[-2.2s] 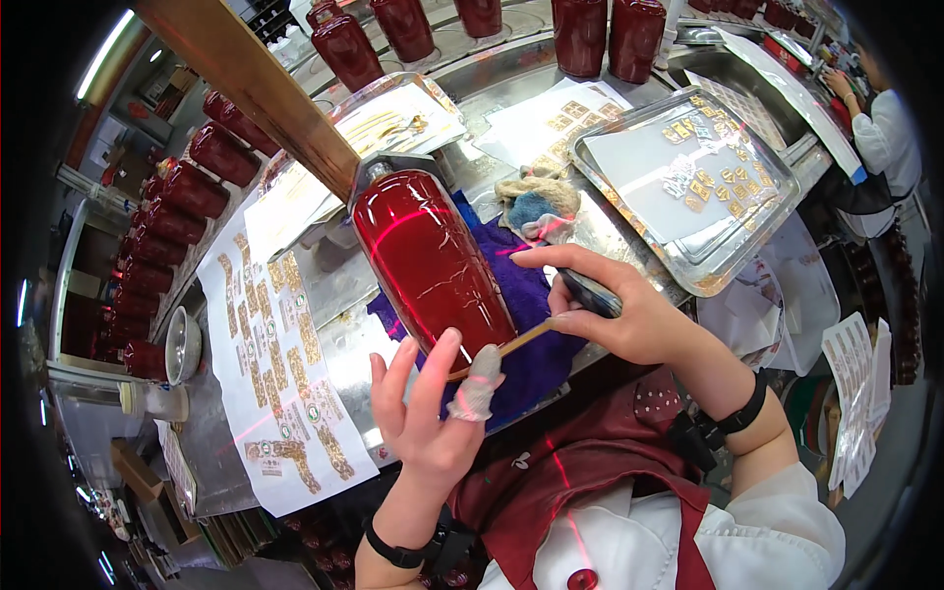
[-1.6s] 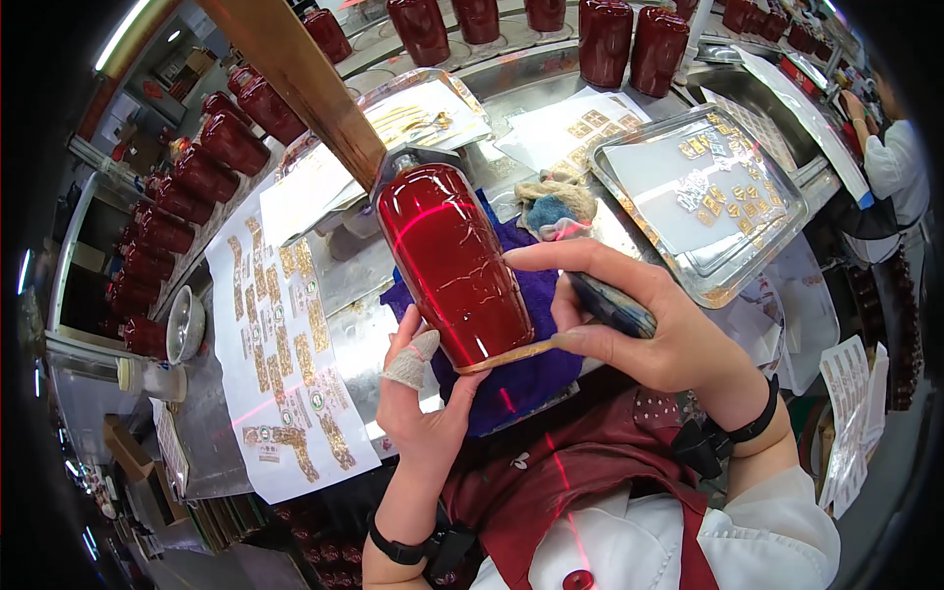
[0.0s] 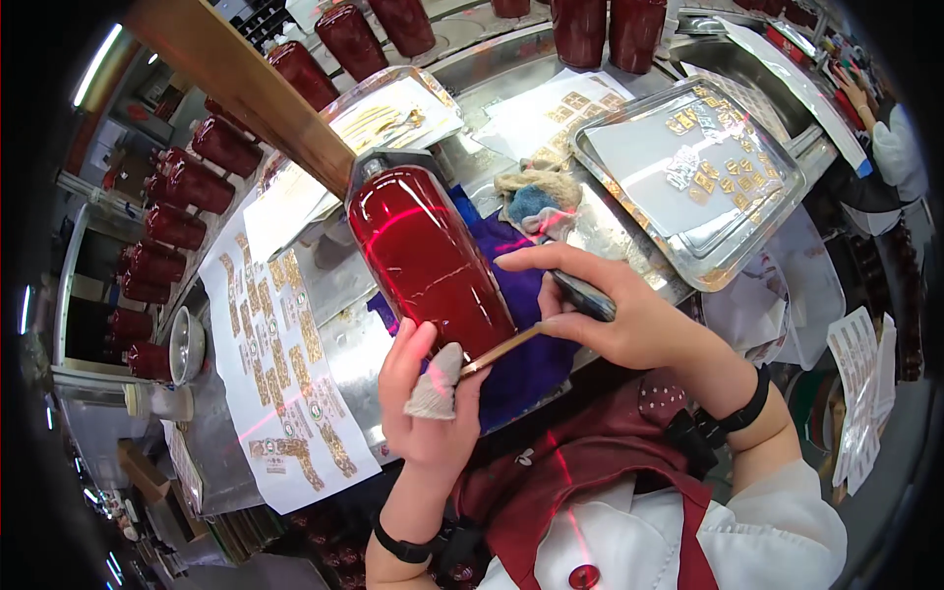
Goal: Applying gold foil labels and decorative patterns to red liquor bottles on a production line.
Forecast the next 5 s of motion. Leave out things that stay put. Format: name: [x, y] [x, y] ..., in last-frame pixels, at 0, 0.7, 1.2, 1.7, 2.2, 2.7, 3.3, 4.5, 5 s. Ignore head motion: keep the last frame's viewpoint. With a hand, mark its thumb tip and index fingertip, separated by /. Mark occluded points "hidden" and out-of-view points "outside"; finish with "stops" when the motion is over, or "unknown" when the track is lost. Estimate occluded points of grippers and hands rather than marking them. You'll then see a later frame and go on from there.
blue scraper card: [583, 295] [571, 297] [562, 307] [552, 314] [573, 296] [576, 278] [589, 310] [547, 312] [568, 321]
thin gold foil strip: [500, 350] [496, 352] [501, 346] [491, 352] [482, 358] [497, 352] [500, 347] [480, 362] [484, 359]
left hand: [480, 359]/[455, 341] [482, 367]/[457, 344] [494, 357]/[478, 341] [497, 357]/[487, 349] [457, 304]/[367, 242] [486, 356]/[376, 265] [481, 358]/[374, 267] [502, 370]/[391, 296] [504, 364]/[403, 307]
right hand: [549, 328]/[505, 262] [541, 329]/[495, 264] [531, 337]/[486, 266] [525, 336]/[478, 265] [542, 321]/[496, 242] [541, 308]/[524, 232] [559, 332]/[575, 299] [540, 336]/[540, 305] [547, 341]/[546, 305]

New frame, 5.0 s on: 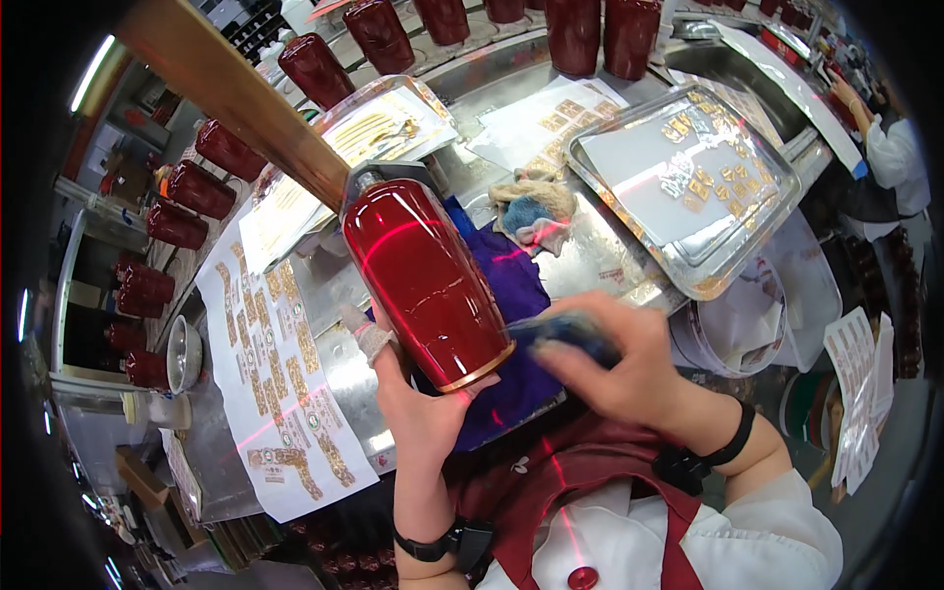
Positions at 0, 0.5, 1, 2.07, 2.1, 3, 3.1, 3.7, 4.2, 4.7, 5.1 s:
blue scraper card: [562, 333] [574, 304] [527, 349] [570, 290] [565, 304] [583, 287] [552, 335] [585, 300] [531, 355] [584, 310] [548, 343]
left hand: [499, 375]/[398, 319] [502, 369]/[377, 297] [492, 377]/[429, 313] [494, 360]/[384, 282] [498, 359]/[384, 277] [508, 379]/[385, 304] [503, 376]/[386, 304] [503, 378]/[389, 305] [506, 367]/[375, 294] stops
right hand: [541, 354]/[540, 318] [555, 314]/[556, 282] [529, 366]/[519, 330] [533, 326]/[534, 286] [532, 326]/[533, 287] [563, 296]/[571, 272] [534, 349]/[533, 314] [555, 320]/[559, 292] [532, 365]/[529, 334] [557, 329]/[558, 301] [537, 356]/[535, 319]

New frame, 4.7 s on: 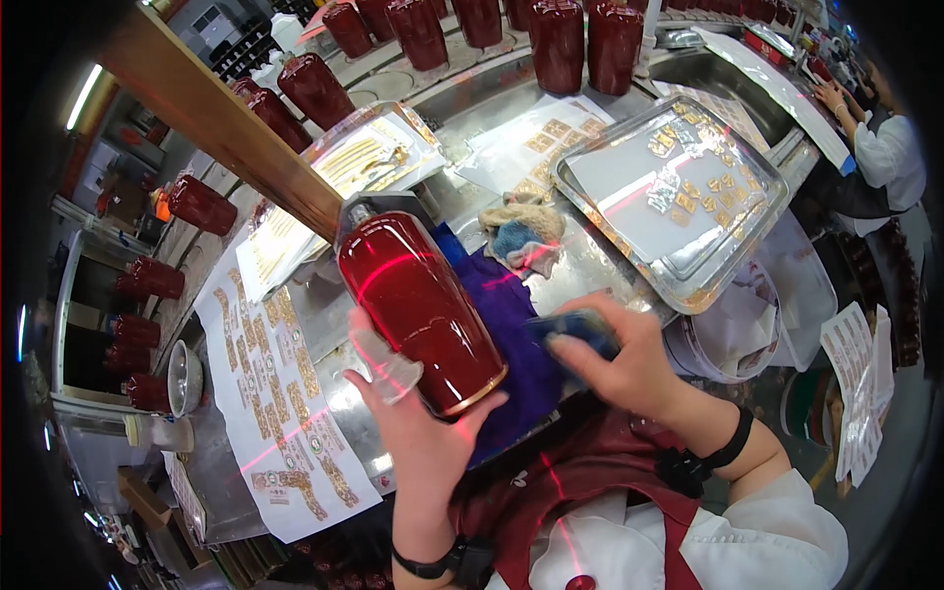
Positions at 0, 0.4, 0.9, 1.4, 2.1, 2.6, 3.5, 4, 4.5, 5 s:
blue scraper card: [574, 330] [539, 365] [573, 316] [600, 97] hidden hidden [609, 163] [591, 227] [559, 322] [454, 261]
square gold four-character decal: hidden hidden hidden hidden hidden hidden [551, 188] [625, 204] [478, 367] [417, 301]
left hand: [506, 397]/[371, 321] [505, 394]/[373, 322] [470, 387]/[388, 333] [427, 357]/[351, 310] [435, 367]/[382, 321] [427, 358]/[362, 310] [345, 308]/[306, 280] [351, 295]/[386, 278] [363, 284]/[378, 281] [404, 314]/[347, 263]
right hand: [548, 351]/[548, 323] [529, 378]/[527, 342] [558, 332]/[562, 309] [598, 111]/[605, 88] [565, 133]/[562, 129] [562, 115]/[559, 114] [567, 191]/[575, 180] [635, 194]/[640, 184] [511, 341]/[516, 324] [426, 282]/[427, 268]

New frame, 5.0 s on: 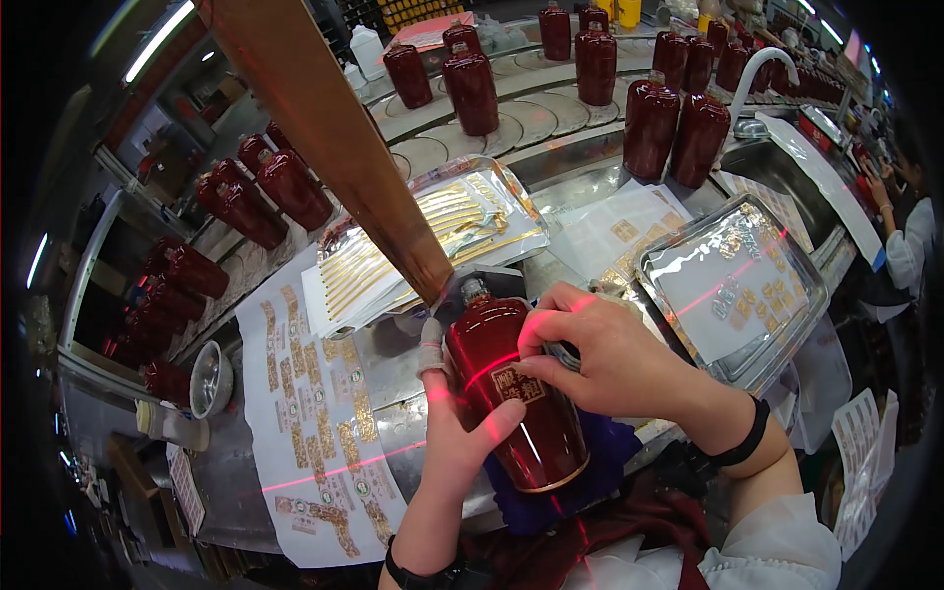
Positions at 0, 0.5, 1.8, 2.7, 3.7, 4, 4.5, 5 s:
blue scraper card: [562, 354] [574, 358] [572, 356] [571, 347] [626, 323] [532, 403] [535, 325] [537, 458]
left hand: [510, 397]/[439, 325] [503, 385]/[442, 318] [503, 376]/[444, 317] [473, 361]/[444, 314] [450, 347]/[448, 309] [490, 352]/[446, 310] [522, 400]/[446, 319] [434, 374]/[450, 312]
right hand: [532, 369]/[535, 355] [528, 392]/[534, 310] [528, 383]/[527, 318] [531, 358]/[529, 318] [596, 341]/[592, 294] [555, 399]/[550, 393] [521, 340]/[518, 309] [555, 439]/[538, 438]

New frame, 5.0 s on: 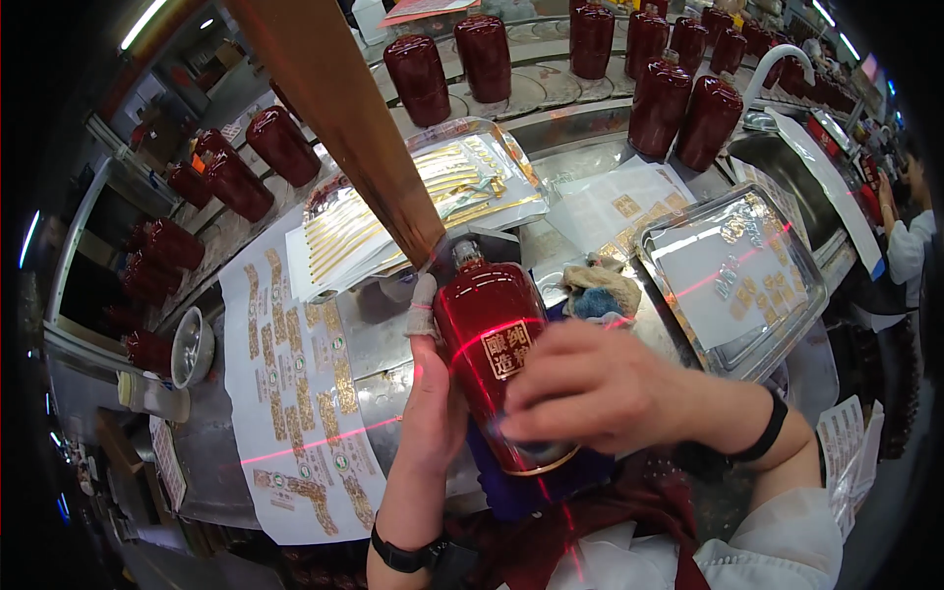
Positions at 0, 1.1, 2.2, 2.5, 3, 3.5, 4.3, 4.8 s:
red liquor bottle: [504, 363] [504, 368] hidden hidden [499, 366] [508, 366] [505, 347] [472, 329]
blue scraper card: [528, 440] [590, 390] [570, 415] [569, 412] [566, 410] [537, 280] [529, 336] [496, 291]
square gold four-character decal: [509, 350] [508, 342] hidden hidden [509, 347] [507, 350] [493, 355] [485, 358]
right hand: [549, 420]/[531, 418] [606, 431]/[586, 351] [568, 425]/[568, 390] [566, 422]/[566, 387] [563, 418]/[564, 394] [535, 308]/[533, 276] [522, 356]/[510, 309] [503, 342]/[497, 301]

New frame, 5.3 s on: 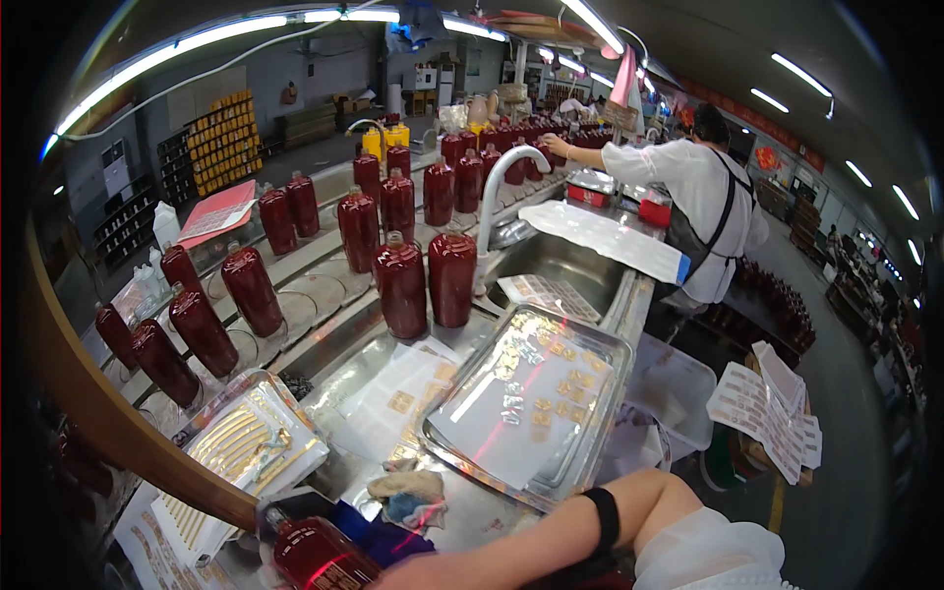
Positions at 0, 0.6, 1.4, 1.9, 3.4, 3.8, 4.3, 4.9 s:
red liquor bottle: [322, 558] [338, 578] [349, 584] [334, 579] [360, 577] [351, 583] stops
blue scraper card: outside outside [456, 576] [467, 509] [381, 573] [341, 533] [387, 552] [386, 540]
square gold four-character decal: [338, 577] [318, 567] hidden hidden hidden hidden hidden hidden
gold logo decal with two large characters: hidden hidden hidden [399, 516] outside [343, 577] [345, 578] [338, 574]
left hand: outside/[283, 543] [275, 571]/[291, 536] [279, 588]/[240, 550] [410, 545]/[362, 529] [275, 560]/[300, 530] [376, 589]/[271, 537] [310, 547]/[279, 526] [291, 571]/[263, 527]
right hand: outside outside [502, 391]/[505, 380] [421, 525]/[419, 524] outside [328, 562]/[324, 542] outside/[342, 515] [358, 565]/[344, 518]

